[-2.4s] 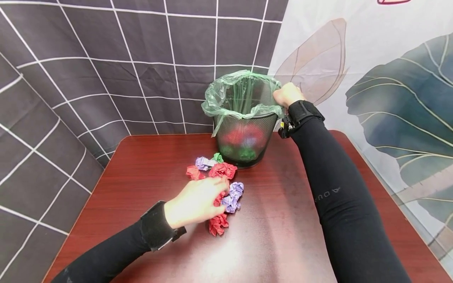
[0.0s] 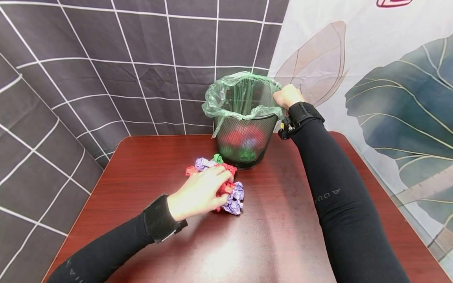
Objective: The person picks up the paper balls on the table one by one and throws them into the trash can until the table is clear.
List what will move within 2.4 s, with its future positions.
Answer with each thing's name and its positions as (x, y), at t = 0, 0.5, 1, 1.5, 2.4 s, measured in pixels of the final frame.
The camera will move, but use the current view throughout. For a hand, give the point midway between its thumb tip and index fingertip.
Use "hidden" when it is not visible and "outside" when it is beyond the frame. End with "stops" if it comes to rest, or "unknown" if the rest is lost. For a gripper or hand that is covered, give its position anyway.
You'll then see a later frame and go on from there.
red crumpled paper ball: (226, 188) (236, 146) (241, 112) (243, 88) hidden
left hand: (230, 189) (238, 149) (246, 114) (247, 91) (241, 94)

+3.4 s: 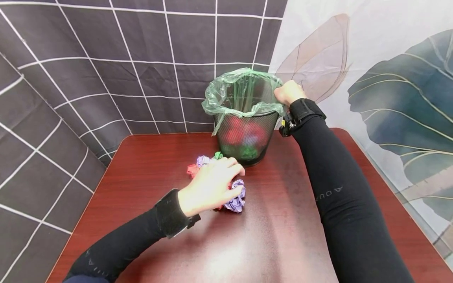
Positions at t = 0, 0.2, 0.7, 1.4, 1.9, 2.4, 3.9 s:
purple crumpled paper ball: (235, 204) (235, 204) (238, 205) (240, 208) (241, 201) (241, 161) hidden
left hand: (243, 181) (243, 190) (243, 203) (243, 206) (245, 200) (247, 162) (246, 93)

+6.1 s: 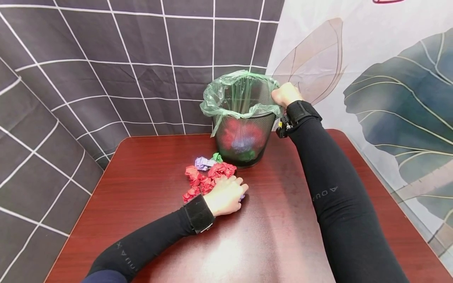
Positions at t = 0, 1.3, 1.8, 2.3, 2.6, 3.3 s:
purple crumpled paper ball: (242, 197) (247, 185) (252, 160) (255, 132) (255, 115) (248, 84)
left hand: (245, 196) (249, 187) (255, 161) (259, 133) (261, 113) (252, 84)

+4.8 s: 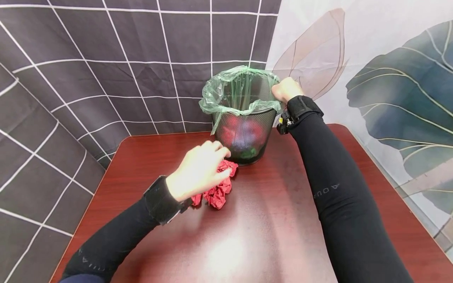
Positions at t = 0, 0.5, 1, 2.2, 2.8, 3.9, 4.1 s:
red crumpled paper ball: (217, 200) (219, 201) (221, 202) (223, 207) (227, 199) (236, 140) (236, 124)
left hand: (231, 164) (229, 191) (231, 197) (229, 207) (231, 201) (243, 141) (246, 125)

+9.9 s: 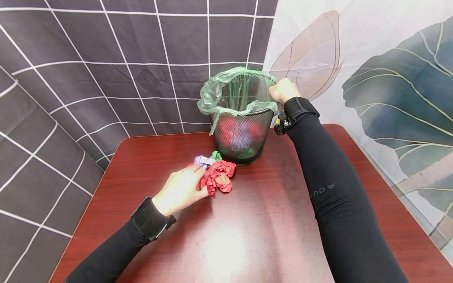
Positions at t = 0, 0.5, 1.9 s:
red crumpled paper ball: (200, 185) (203, 174) (219, 100)
left hand: (209, 185) (211, 171) (226, 98)

